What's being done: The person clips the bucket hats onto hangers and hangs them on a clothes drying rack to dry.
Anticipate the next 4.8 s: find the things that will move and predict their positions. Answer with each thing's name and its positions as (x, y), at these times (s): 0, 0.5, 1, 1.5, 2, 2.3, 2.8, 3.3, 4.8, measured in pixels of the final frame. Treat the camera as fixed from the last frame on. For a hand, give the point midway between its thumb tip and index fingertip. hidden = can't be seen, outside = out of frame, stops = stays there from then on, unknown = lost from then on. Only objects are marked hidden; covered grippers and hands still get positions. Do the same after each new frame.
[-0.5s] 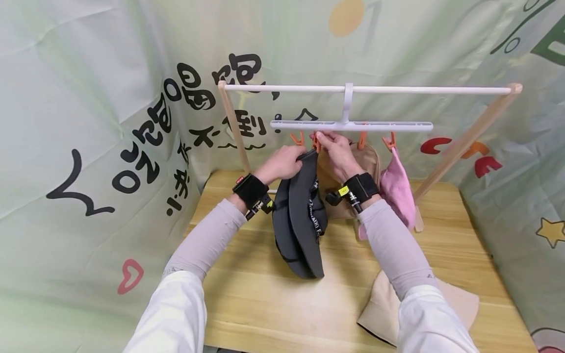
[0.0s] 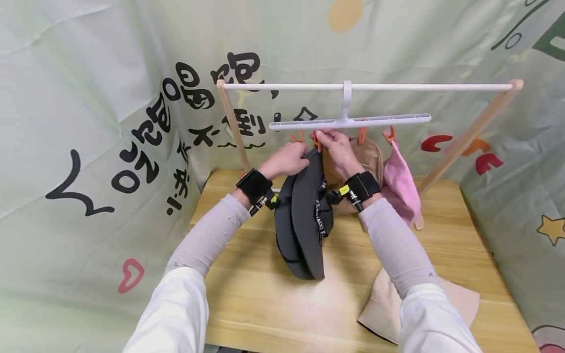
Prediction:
dark gray bucket hat: (304, 215) (308, 210) (317, 213) (311, 234) stops
beige bucket hat: (394, 306) (394, 306) (394, 306) (394, 306) (394, 306) (394, 306) (394, 306) (427, 332) (402, 329)
lavender hanger with orange clips: (348, 123) (345, 123) (336, 120) (330, 121) stops
left hand: (311, 159) (317, 152) (315, 150) (301, 166) (277, 142) (277, 135) (279, 134) (283, 135) (296, 136)
right hand: (319, 130) (318, 131) (316, 129) (335, 151) (399, 221) (418, 268) (384, 316) (382, 323) (398, 293)

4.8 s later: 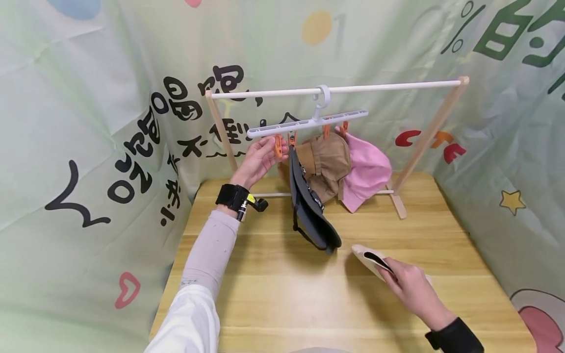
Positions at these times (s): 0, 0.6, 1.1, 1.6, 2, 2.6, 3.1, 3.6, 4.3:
beige bucket hat: (380, 267) (333, 270) (296, 264) (266, 237) (270, 228) (278, 198) (275, 195) (275, 192) (272, 189)
right hand: (386, 274) (346, 272) (315, 257) (279, 224) (278, 204) (293, 182) (295, 177) (296, 167) (291, 163)

